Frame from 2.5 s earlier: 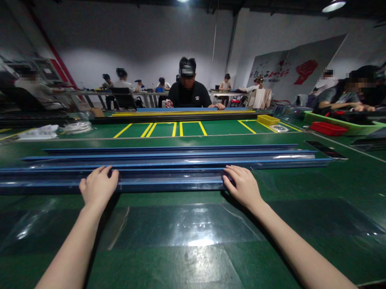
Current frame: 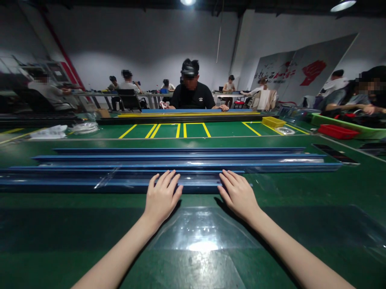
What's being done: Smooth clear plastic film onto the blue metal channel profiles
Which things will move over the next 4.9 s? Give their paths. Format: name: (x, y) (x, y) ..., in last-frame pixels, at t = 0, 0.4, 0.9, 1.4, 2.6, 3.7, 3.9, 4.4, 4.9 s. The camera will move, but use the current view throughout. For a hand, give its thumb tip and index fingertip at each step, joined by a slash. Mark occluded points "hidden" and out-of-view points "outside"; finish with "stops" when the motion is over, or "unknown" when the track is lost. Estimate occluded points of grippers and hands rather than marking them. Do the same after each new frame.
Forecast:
blue metal channel lined with clear film: (121, 182) (124, 182) (124, 183) (123, 182) (131, 182) (129, 183) (128, 182) (132, 182) (134, 183)
left hand: (181, 186)/(181, 176) (194, 200)/(199, 184) (188, 193)/(194, 181) (187, 190)/(187, 175) (143, 180)/(142, 170) (158, 180)/(161, 172) (182, 180)/(182, 172) (207, 182)/(203, 171) (185, 181)/(183, 170)
right hand: (219, 187)/(219, 175) (220, 189)/(218, 178) (231, 180)/(230, 173) (238, 176)/(241, 176) (226, 184)/(225, 175) (222, 187)/(222, 176) (222, 187)/(222, 177) (223, 188)/(221, 176) (221, 190)/(219, 178)

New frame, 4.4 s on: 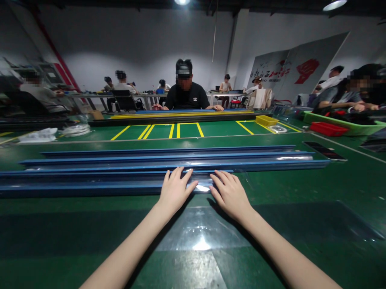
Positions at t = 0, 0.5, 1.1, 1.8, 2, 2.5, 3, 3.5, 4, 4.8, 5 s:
blue metal channel lined with clear film: (118, 185) (119, 185) (121, 184) (120, 184) (124, 184) (130, 184) stops
left hand: (196, 182)/(193, 171) (174, 182)/(173, 171) (205, 182)/(202, 170) (199, 183)/(199, 175) (209, 189)/(205, 180) (206, 191)/(208, 183) (203, 188)/(198, 181) (203, 187)/(197, 186) stops
right hand: (211, 187)/(210, 176) (209, 190)/(208, 178) (221, 179)/(218, 171) (237, 166)/(238, 177) (235, 165)/(236, 179) (230, 176)/(234, 184) (232, 176)/(235, 183) (234, 175)/(236, 180) (232, 178)/(236, 182) stops

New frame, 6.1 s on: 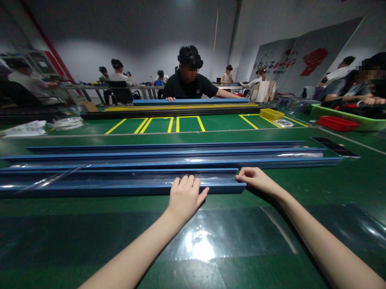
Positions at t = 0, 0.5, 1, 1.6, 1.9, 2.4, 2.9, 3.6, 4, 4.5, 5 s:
blue metal channel lined with clear film: (124, 184) (123, 184) (124, 184) (123, 184) (123, 184) (122, 184) (116, 184) (113, 184) (116, 184) (126, 182) (128, 183)
left hand: (207, 188)/(197, 187) (207, 188)/(196, 186) (207, 187)/(195, 186) (207, 188)/(196, 185) (207, 188)/(196, 185) (207, 188)/(197, 186) (207, 188)/(200, 184) (206, 188)/(199, 184) (206, 189)/(208, 179) (206, 188)/(202, 176) (206, 188)/(198, 185)
right hand: (236, 178)/(242, 181) (236, 181)/(241, 182) (236, 181)/(241, 182) (236, 181)/(241, 182) (236, 180)/(240, 182) (241, 167)/(240, 179) (235, 169)/(239, 179) (211, 173)/(218, 181) (229, 168)/(236, 179) (245, 166)/(251, 179) (244, 166)/(251, 179)

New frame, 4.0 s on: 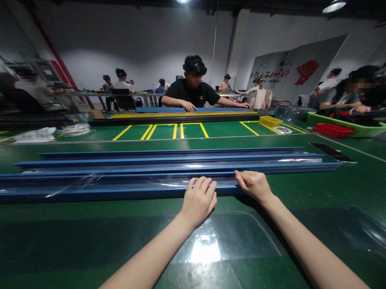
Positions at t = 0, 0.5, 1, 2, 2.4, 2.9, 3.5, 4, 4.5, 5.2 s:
blue metal channel lined with clear film: (130, 189) (138, 187) (140, 188) (142, 188) (144, 187) (144, 187) (145, 187) (145, 188) (145, 188) (150, 188)
left hand: (215, 193)/(217, 184) (214, 192)/(209, 181) (214, 192)/(206, 190) (214, 192)/(204, 190) (214, 191)/(205, 189) (214, 190)/(204, 189) (213, 190)/(204, 189) (213, 190)/(205, 190) (212, 190)/(207, 185) (213, 189)/(210, 181)
right hand: (236, 173)/(242, 184) (250, 171)/(256, 183) (249, 171)/(256, 183) (248, 172)/(255, 184) (232, 182)/(237, 186) (223, 189)/(230, 189) (223, 188)/(228, 189) (223, 192)/(222, 184) (224, 190)/(223, 187) (237, 189)/(241, 190)

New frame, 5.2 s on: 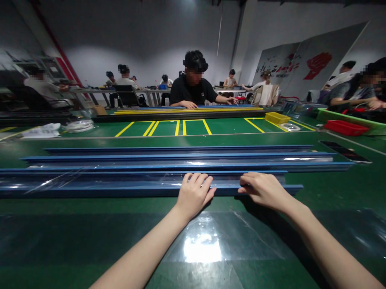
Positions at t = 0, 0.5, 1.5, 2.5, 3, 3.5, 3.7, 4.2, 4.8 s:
blue metal channel lined with clear film: (151, 185) (158, 185) stops
left hand: (215, 188)/(213, 180) (216, 191)/(205, 185) (216, 190)/(205, 187) (216, 190)/(203, 187) (216, 189)/(203, 187) (216, 189)/(204, 188) (216, 189)/(205, 186) (216, 189)/(205, 185) (215, 190)/(209, 185)
right hand: (240, 188)/(245, 190) (255, 186)/(258, 187) (245, 188)/(252, 187) (235, 188)/(241, 189) (235, 187)/(240, 188) (231, 191)/(235, 188) (231, 191)/(232, 185) (232, 191)/(228, 180) (231, 191)/(228, 181)

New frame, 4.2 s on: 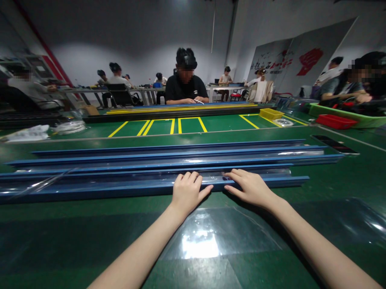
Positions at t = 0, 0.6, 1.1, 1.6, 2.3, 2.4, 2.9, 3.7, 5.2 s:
blue metal channel lined with clear film: (154, 184) (154, 184) (153, 184) (153, 184) (150, 184) (151, 184) (152, 184) (166, 182) (167, 181)
right hand: (227, 186)/(223, 177) (227, 187)/(223, 177) (227, 187)/(223, 177) (227, 187)/(223, 176) (213, 187)/(209, 176) (213, 188)/(211, 177) (219, 185)/(224, 185) (246, 182)/(251, 180) (246, 181)/(251, 180)

